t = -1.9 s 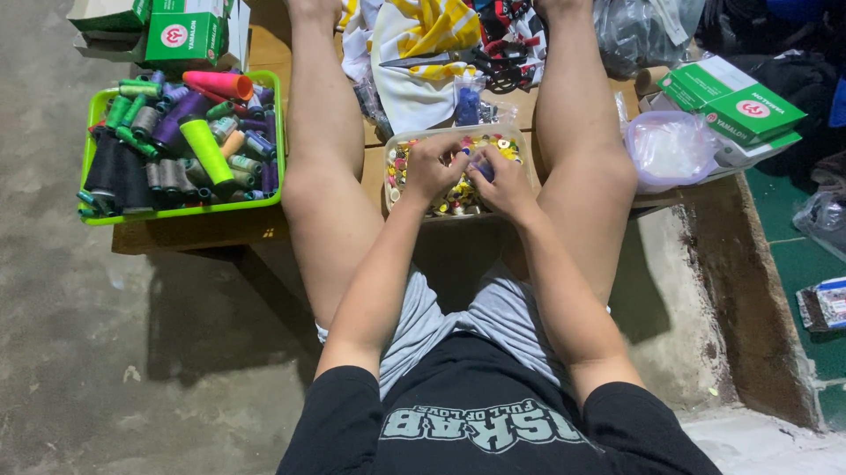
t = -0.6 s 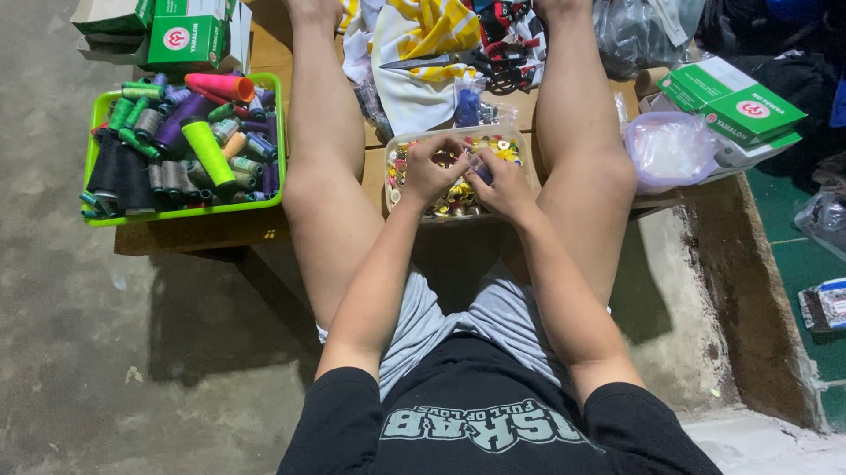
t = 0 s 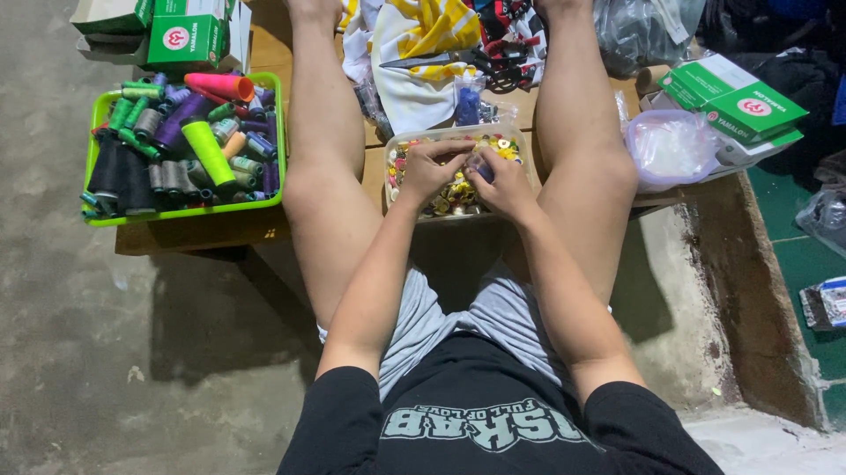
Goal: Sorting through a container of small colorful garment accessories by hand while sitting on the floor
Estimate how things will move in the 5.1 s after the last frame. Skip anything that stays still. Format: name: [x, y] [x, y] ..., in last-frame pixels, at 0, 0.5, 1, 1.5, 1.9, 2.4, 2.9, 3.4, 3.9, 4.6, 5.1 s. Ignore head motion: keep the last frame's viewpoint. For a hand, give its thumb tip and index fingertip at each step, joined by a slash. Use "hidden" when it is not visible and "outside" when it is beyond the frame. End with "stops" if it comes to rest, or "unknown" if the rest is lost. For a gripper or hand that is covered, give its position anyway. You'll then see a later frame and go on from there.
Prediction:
small clear plastic bag of blue buttons: [482, 168] [482, 167] [481, 167] [486, 165] [498, 160] [521, 155] [511, 154] stops
left hand: [467, 153]/[475, 139] [468, 153]/[470, 139] [467, 144]/[470, 140] [452, 137]/[457, 135] [463, 143]/[463, 139] [460, 166]/[459, 155] [458, 155]/[459, 150] [462, 166]/[472, 149] [449, 154]/[460, 145] [453, 165]/[454, 164] [443, 166]/[450, 155]
right hand: [468, 173]/[474, 163] [467, 175]/[472, 164] [466, 172]/[473, 165] [467, 164]/[477, 160] [472, 158]/[480, 149] [507, 136]/[503, 152] [489, 160]/[511, 139] [489, 161]/[510, 135] [495, 150]/[508, 140] stops

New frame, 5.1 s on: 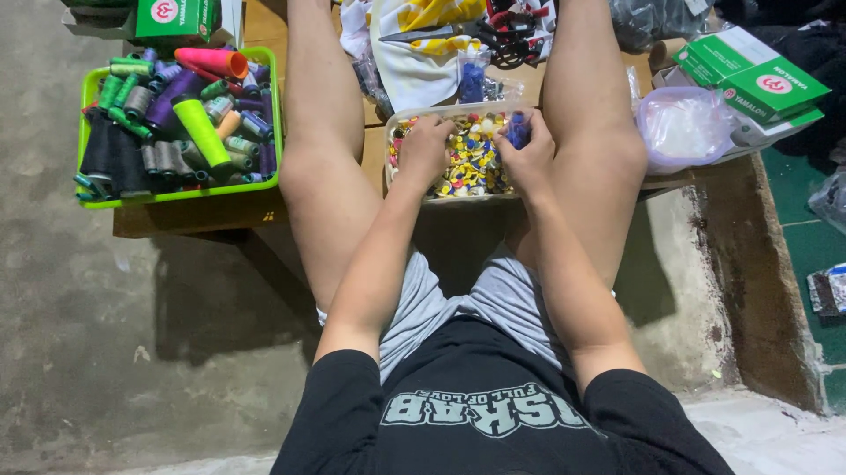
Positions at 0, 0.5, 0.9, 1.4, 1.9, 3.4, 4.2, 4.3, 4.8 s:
small clear plastic bag of blue buttons: [517, 131] [517, 129] [510, 134] [489, 148] [503, 140] [507, 138] [507, 138] [507, 138] [497, 143]
left hand: [445, 146]/[452, 135] [469, 148]/[472, 142] [471, 137]/[472, 132] [479, 139]/[481, 137] [464, 127]/[461, 125] [457, 151]/[458, 147] [459, 156]/[461, 155] [462, 154]/[462, 152] [464, 133]/[466, 132]
right hand: [497, 135]/[509, 119] [496, 136]/[509, 119] [488, 139]/[500, 116] [480, 153]/[485, 145] [478, 138]/[491, 134] [482, 130]/[493, 131] [482, 130]/[494, 132] [483, 131]/[494, 132] [476, 146]/[489, 141]

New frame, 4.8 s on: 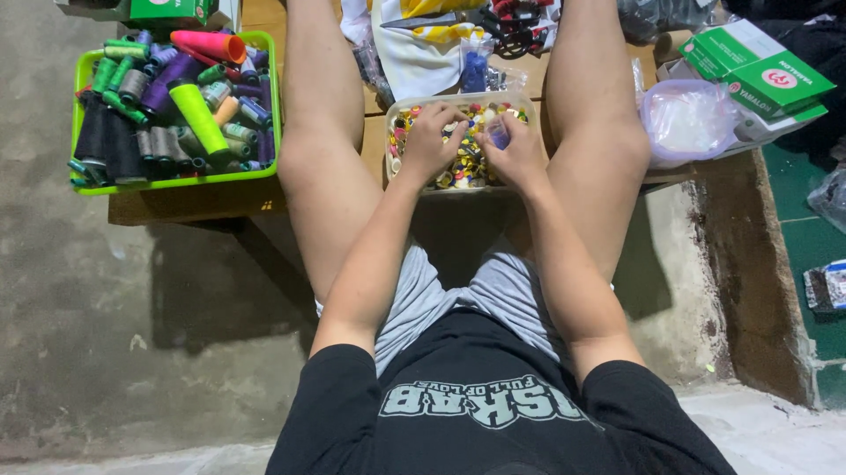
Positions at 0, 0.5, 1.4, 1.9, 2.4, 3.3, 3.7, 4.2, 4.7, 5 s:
small clear plastic bag of blue buttons: [498, 133] [487, 142] [491, 136] [493, 136] [542, 129] [528, 131] [484, 126] [491, 145] [510, 131] [488, 128]
left hand: [465, 123]/[467, 122] [477, 135]/[475, 134] [482, 137]/[486, 132] [483, 139]/[484, 129] [493, 142]/[502, 128] [487, 141]/[484, 138] [472, 153]/[469, 142] [476, 146]/[473, 141] [477, 139]/[476, 135] [467, 119]/[470, 114]
right hand: [477, 136]/[491, 131] [477, 155]/[476, 138] [476, 142]/[483, 120] [478, 145]/[485, 128] [543, 114]/[542, 111] [515, 130]/[528, 133] [481, 125]/[486, 108] [487, 145]/[486, 136] [501, 124]/[505, 119] [469, 124]/[478, 116]

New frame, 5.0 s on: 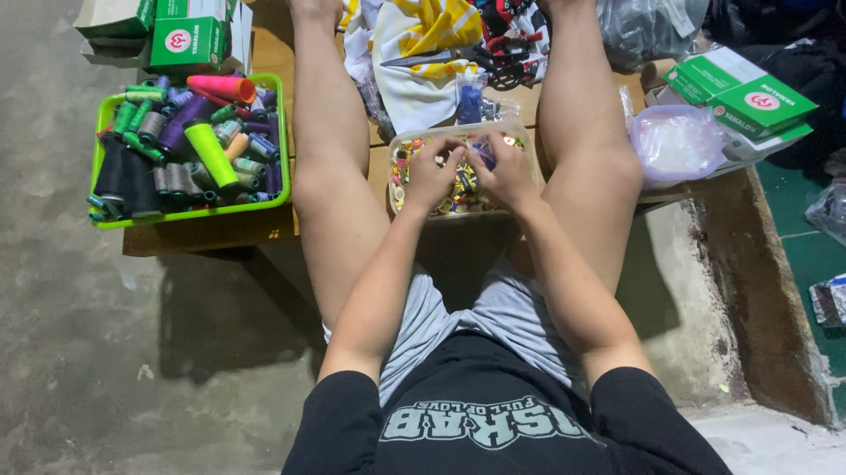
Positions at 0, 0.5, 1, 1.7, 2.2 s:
small clear plastic bag of blue buttons: [484, 156] [486, 164] [528, 149] [524, 151] [521, 150]
left hand: [463, 148]/[466, 143] [475, 152]/[476, 149] [493, 188]/[497, 177] [464, 177]/[473, 162] [459, 155]/[454, 156]
right hand: [465, 152]/[474, 145] [473, 171]/[484, 161] [515, 127]/[516, 145] [507, 133]/[509, 148] [504, 136]/[502, 143]

